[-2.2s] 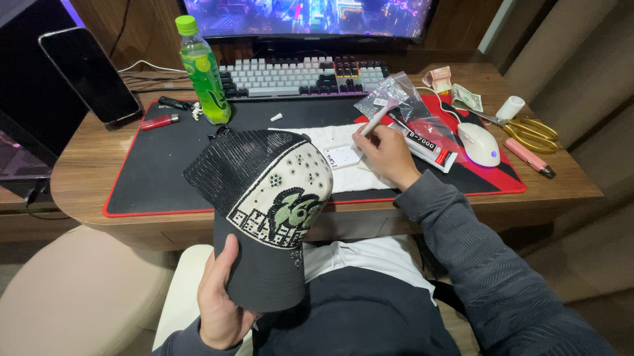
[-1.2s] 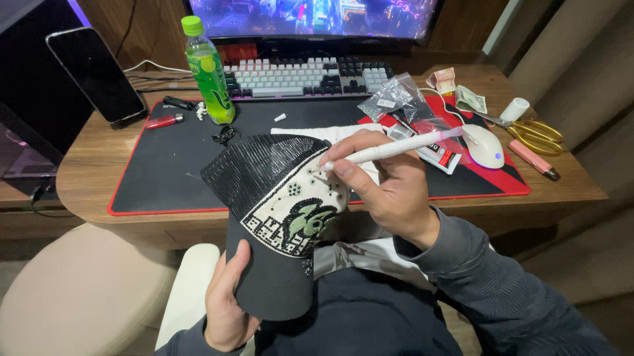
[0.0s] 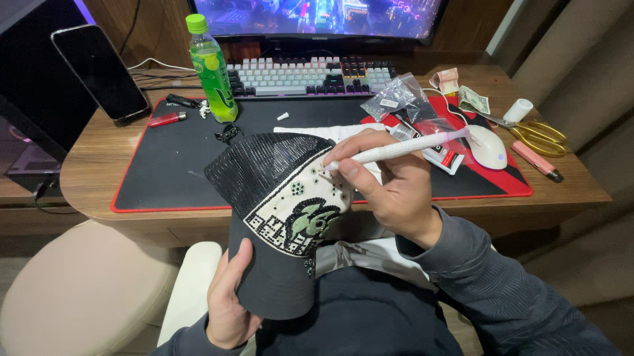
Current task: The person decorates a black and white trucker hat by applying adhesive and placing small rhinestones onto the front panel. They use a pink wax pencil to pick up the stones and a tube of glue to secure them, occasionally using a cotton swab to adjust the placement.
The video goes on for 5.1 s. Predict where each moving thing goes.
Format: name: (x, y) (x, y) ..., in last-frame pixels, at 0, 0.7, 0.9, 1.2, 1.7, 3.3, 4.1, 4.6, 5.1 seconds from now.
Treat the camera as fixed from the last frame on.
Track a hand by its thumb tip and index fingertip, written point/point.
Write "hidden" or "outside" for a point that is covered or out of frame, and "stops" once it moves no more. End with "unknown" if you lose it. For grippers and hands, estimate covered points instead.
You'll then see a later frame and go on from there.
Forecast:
black and white trucker hat: (281, 218) (299, 235) (299, 234) (300, 210) (269, 183) (264, 211) (362, 78) outside (297, 48)
white rhinestone picker pen with pink end: (394, 149) (469, 162) (461, 163) (434, 144) (356, 151) (345, 204) (438, 51) outside outside
left hand: (243, 245)/(262, 219) (247, 257)/(271, 234) (247, 256)/(269, 235) (254, 231)/(266, 197) (232, 209)/(230, 182) (227, 229)/(218, 218) (297, 74)/(310, 85) outside (233, 36)/(262, 33)
right hand: (346, 160)/(337, 160) (403, 173)/(396, 169) (396, 172)/(390, 168) (385, 119)/(374, 108) (337, 142)/(332, 125) (322, 225)/(325, 218) (402, 88)/(411, 77) outside (405, 28)/(408, 21)

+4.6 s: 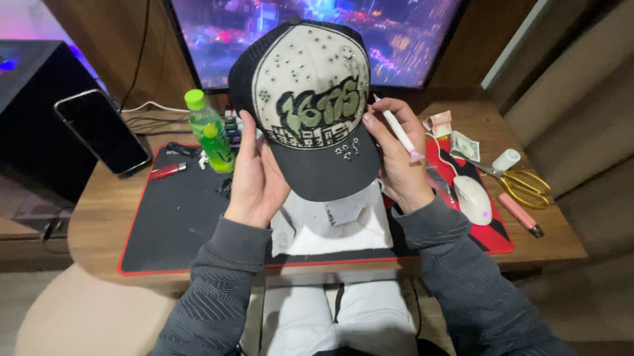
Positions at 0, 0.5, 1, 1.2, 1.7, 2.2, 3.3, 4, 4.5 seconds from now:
black and white trucker hat: (307, 109) (284, 161) (208, 202) (199, 212) (216, 218) (290, 226) (342, 292) (337, 280) (324, 272)
white rhinestone picker pen with pink end: (397, 130) (429, 256) (425, 307) (424, 301) (418, 314) stops
B-7000 glue tube: (399, 191) (399, 191) (399, 191) (399, 191) (398, 199) (405, 195) outside outside outside
left hand: (242, 106)/(286, 96) (223, 161)/(250, 147) (156, 219)/(192, 203) (146, 228)/(185, 214) (158, 232)/(195, 219) (225, 234)/(259, 219) (276, 260)/(308, 252) (274, 261)/(307, 250) (265, 267)/(298, 248)
right hand: (361, 116)/(371, 105) (380, 171)/(385, 157) (409, 228)/(380, 210) (412, 232)/(386, 212) (408, 213)/(393, 195) (407, 208)/(410, 182) (590, 347)/(586, 233) (520, 348)/(506, 272) (492, 350)/(487, 283)

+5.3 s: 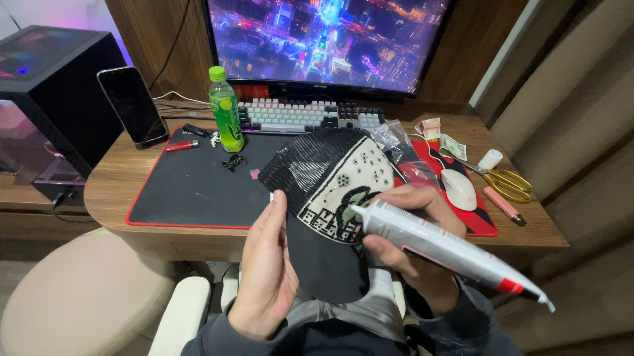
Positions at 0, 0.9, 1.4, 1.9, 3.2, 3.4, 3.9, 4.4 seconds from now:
B-7000 glue tube: (446, 252) (443, 282) (442, 281) (437, 279) (437, 277) (439, 277) stops
left hand: (279, 194)/(307, 186) (288, 211)/(314, 202) stops
right hand: (367, 239)/(390, 207) (366, 258)/(397, 223) (367, 252)/(397, 221) (365, 247)/(394, 220) (361, 246)/(390, 220) (363, 245)/(391, 221) stops

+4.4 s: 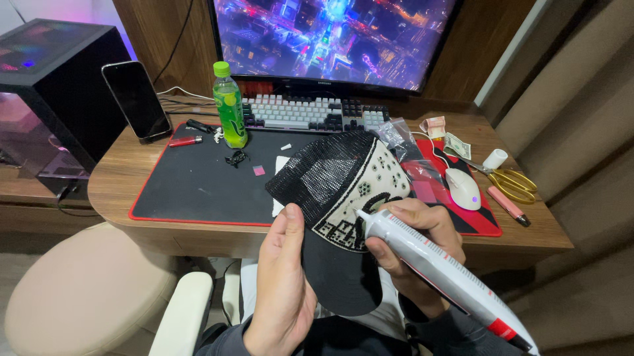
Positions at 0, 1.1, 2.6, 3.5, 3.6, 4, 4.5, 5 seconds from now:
black and white trucker hat: (339, 213) (344, 219) (211, 151) (274, 180) (290, 199) (329, 230) stops
B-7000 glue tube: (446, 275) (479, 271) (393, 163) (401, 171) (402, 173) (411, 182) stops
cotton swab: hidden hidden hidden (385, 181) (387, 181) (361, 220) (358, 214) (357, 216)
left hand: (291, 207)/(317, 199) (294, 205)/(319, 197) (149, 162)/(181, 136) (211, 177)/(246, 165) (227, 186)/(261, 177) (272, 208)/(300, 202) (276, 210)/(306, 199) (277, 209)/(306, 198)
right hand: (369, 241)/(397, 219) (410, 245)/(436, 213) (388, 169)/(391, 147) (377, 186)/(378, 185) (390, 185)/(390, 181) (375, 225)/(381, 219) stops

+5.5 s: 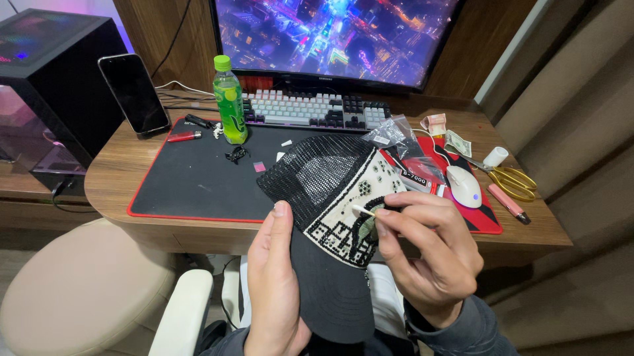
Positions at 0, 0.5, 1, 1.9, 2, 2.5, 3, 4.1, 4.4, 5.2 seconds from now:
black and white trucker hat: (334, 227) (333, 228) (335, 228) (333, 230) (332, 232) (319, 220) (296, 204) (345, 247) (279, 197) (218, 175)
cotton swab: (364, 211) (360, 215) (365, 211) (359, 211) (364, 210) (405, 163) (384, 176) (382, 211) (401, 162) (392, 195)
left hand: (281, 206)/(310, 193) (280, 206)/(309, 194) (281, 205)/(310, 193) (281, 204)/(309, 199) (280, 205)/(308, 200) (266, 191)/(295, 191) (240, 185)/(261, 181) (288, 207)/(319, 204) (220, 183)/(243, 172) (148, 171)/(178, 151)
right hand: (381, 219)/(386, 213) (377, 220)/(382, 216) (380, 220)/(383, 212) (376, 219)/(380, 212) (380, 217)/(384, 212) (422, 167)/(419, 168) (390, 176)/(385, 179) (399, 213)/(401, 213) (409, 166)/(406, 167) (386, 192)/(386, 195)

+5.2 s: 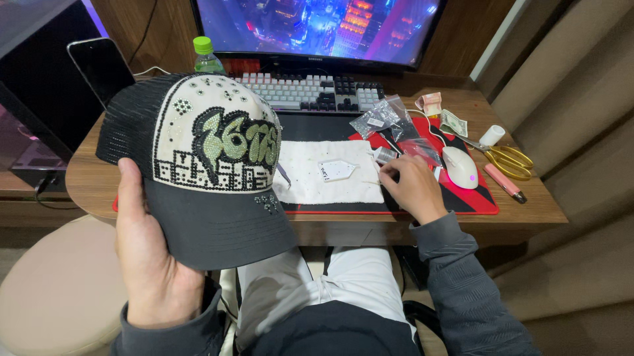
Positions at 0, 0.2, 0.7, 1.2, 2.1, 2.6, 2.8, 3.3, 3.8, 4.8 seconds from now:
black and white trucker hat: (203, 166) (196, 164) (205, 167) (208, 165) (211, 167) (215, 168) (220, 168) (306, 198) (333, 226) (332, 227)
white rhinestone picker pen with pink end: (378, 168) (378, 168) (384, 173) (386, 152) (355, 158) (352, 160) (356, 157) (464, 144) (466, 238) (458, 246)
left hand: (125, 165)/(158, 141) (122, 164)/(160, 137) (129, 163)/(166, 137) (133, 162)/(173, 136) (138, 163)/(176, 138) (142, 163)/(176, 139) (148, 163)/(182, 141) (252, 178)/(278, 170) (279, 203)/(306, 191) (279, 205)/(305, 197)
right hand: (382, 175)/(382, 178) (390, 170)/(387, 172) (388, 176)/(389, 177) (390, 147)/(387, 128) (337, 166)/(335, 169) (336, 167)/(335, 168) (337, 166)/(336, 167) (420, 141)/(410, 144) (400, 218)/(395, 209) (392, 222)/(387, 211)

